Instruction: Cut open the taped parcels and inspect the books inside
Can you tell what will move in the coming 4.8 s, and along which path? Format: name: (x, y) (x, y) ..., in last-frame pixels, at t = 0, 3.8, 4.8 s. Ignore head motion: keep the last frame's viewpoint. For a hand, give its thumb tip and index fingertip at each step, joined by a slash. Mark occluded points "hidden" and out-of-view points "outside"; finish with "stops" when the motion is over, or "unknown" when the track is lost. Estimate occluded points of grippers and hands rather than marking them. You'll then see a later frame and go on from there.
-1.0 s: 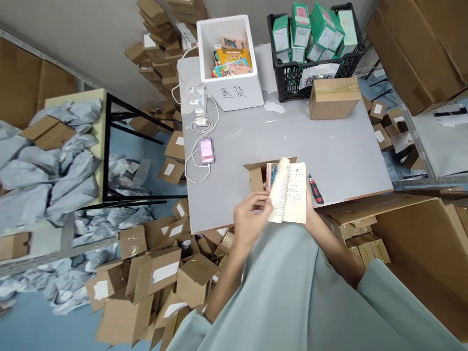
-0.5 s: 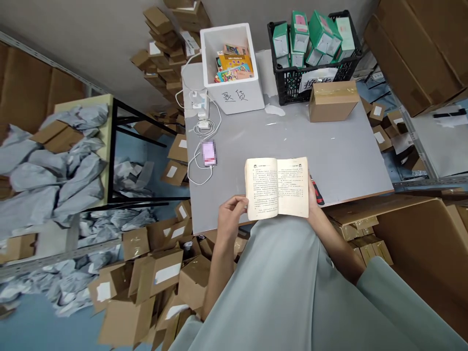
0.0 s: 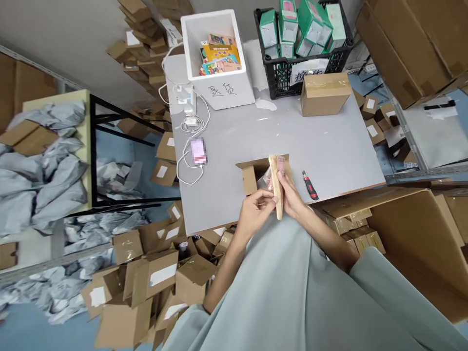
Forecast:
pink and teal paperback book: (276, 186) (289, 186) (232, 200)
left hand: (280, 200)/(276, 200) (265, 203)/(273, 198) (238, 180)/(253, 183)

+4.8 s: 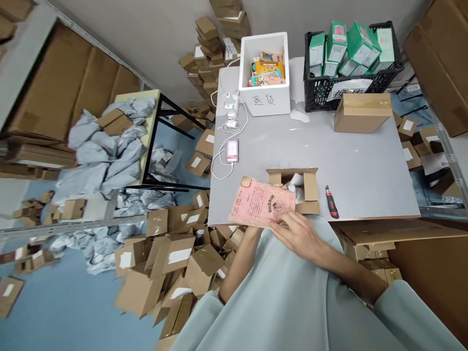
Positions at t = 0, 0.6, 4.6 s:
pink and teal paperback book: (262, 204) (284, 182) hidden
opened small cardboard box: (295, 188) (295, 188) outside
left hand: (270, 185)/(281, 191) (272, 189)/(270, 190) unknown
right hand: (276, 227)/(265, 224) (297, 196)/(292, 190) (104, 307)/(105, 301)

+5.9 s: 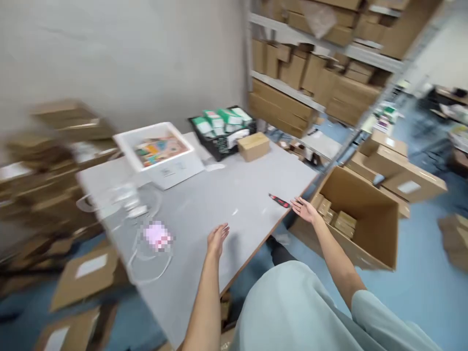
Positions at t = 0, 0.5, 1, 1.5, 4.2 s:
parcel with wide yellow tape: hidden (309, 211) (309, 211) (309, 211) (296, 165)
left hand: (226, 224)/(223, 225) (298, 228)/(292, 229) (318, 217)/(318, 217) (315, 227)/(316, 229) (308, 178)/(297, 174)
right hand: (297, 198)/(294, 197) (346, 228)/(344, 227) (327, 227)/(327, 226) (323, 233)/(323, 235) (317, 171)/(313, 169)

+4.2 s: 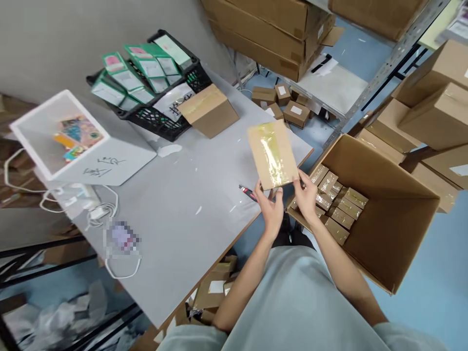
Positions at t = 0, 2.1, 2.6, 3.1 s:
parcel with wide yellow tape: (272, 154) (252, 165) stops
slim taped cardboard parcel: (328, 182) (330, 182) (363, 174) (288, 130)
left hand: (280, 189)/(264, 180) (325, 154)/(319, 145) (322, 157)/(322, 150) (330, 155)/(331, 143)
right hand: (296, 177)/(293, 169) (316, 189)/(328, 188) (366, 197)/(379, 187) (285, 153)/(287, 132)

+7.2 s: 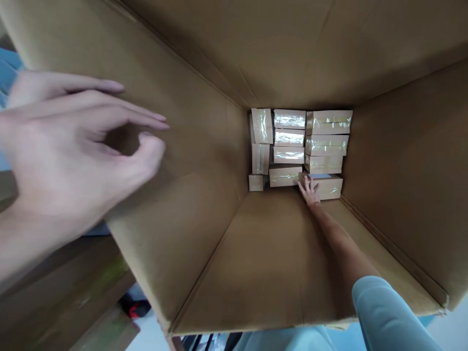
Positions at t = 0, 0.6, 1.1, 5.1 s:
parcel with wide yellow tape: (66, 292) (66, 292) (66, 292) outside
slim taped cardboard parcel: hidden (9, 191) (9, 191) outside
taped brown cardboard parcel: (110, 333) (110, 333) (110, 333) outside
taped brown cardboard parcel: (325, 187) (322, 186) (321, 212) outside
left hand: (157, 143)/(175, 133) (147, 133)/(163, 126) (191, 140)/(196, 134) unknown
right hand: (307, 192)/(300, 181) (307, 195)/(304, 181) (322, 238)/(317, 205) outside

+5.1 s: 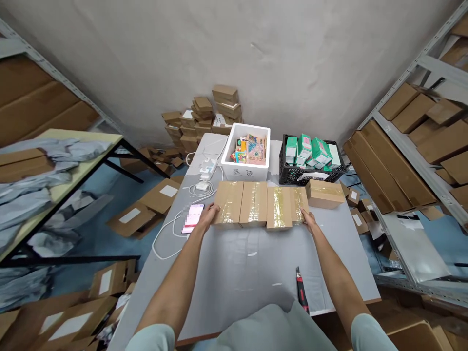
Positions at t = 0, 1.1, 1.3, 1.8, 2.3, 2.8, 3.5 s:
taped parcel with white label: (325, 194) (327, 206) (326, 213) (333, 217) (337, 267) (264, 288) (242, 289)
right hand: (300, 208)/(300, 210) (315, 223)/(321, 210) (317, 239)/(322, 228) (340, 226)/(343, 223) (357, 267)/(357, 251) (295, 296)/(295, 269) (269, 280)/(276, 258)

